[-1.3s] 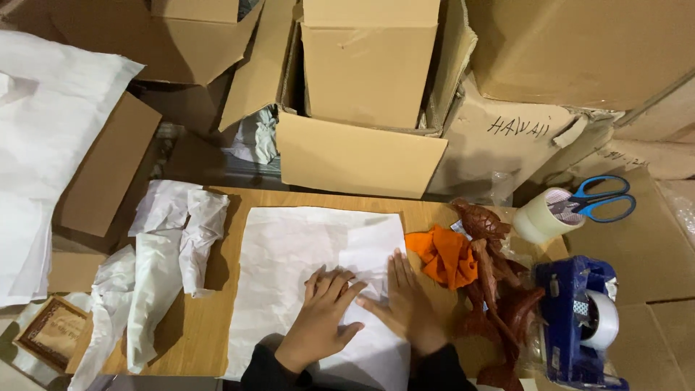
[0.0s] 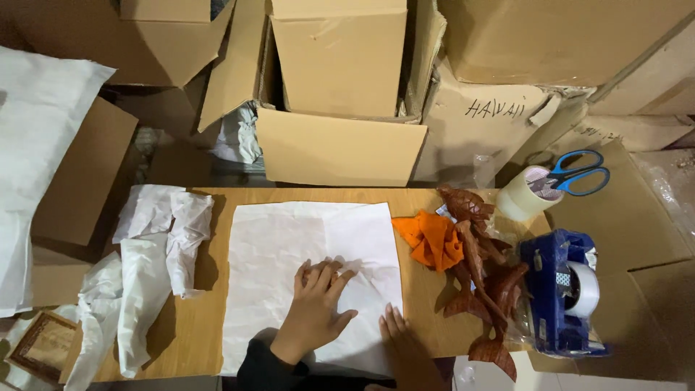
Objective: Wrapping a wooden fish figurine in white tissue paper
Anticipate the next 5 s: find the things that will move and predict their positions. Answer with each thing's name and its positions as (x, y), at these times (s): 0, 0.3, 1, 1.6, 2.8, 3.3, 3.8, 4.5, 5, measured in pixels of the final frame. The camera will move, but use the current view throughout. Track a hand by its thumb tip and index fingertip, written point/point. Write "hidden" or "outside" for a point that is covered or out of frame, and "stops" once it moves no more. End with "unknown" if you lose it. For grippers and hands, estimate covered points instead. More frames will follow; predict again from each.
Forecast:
white tissue paper sheet: (313, 285) (313, 285) (313, 285) (323, 288) (317, 293) (316, 295) (346, 285) stops
left hand: (357, 312)/(356, 275) (356, 315)/(354, 276) (262, 316)/(231, 288) (271, 321)/(268, 270) (262, 380)/(245, 337) (320, 295)/(335, 284) (340, 262)/(345, 252) (351, 300)/(344, 261) (330, 311)/(325, 271)
right hand: (367, 378)/(379, 322) (382, 371)/(383, 323) (347, 297)/(349, 263) (348, 298)/(351, 264) (348, 299)/(351, 266) (350, 300)/(352, 266) (352, 299)/(355, 267) (369, 302)/(352, 266) (349, 295)/(338, 268)

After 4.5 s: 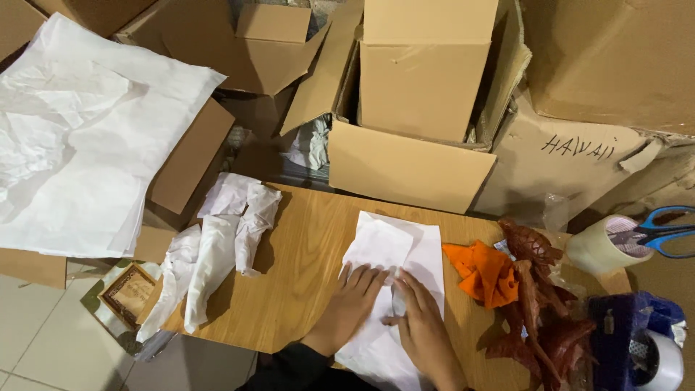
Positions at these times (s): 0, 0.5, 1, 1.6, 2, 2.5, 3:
left hand: (388, 310)/(388, 271) (366, 314)/(368, 276) (366, 251)/(371, 217) (367, 229)/(379, 219) (383, 211)/(359, 216) (383, 222)/(392, 216) (376, 253)/(383, 226)
right hand: (405, 318)/(394, 278) (386, 307)/(380, 277) (383, 303)/(380, 276) (387, 306)/(381, 277) (384, 304)/(381, 276) stops

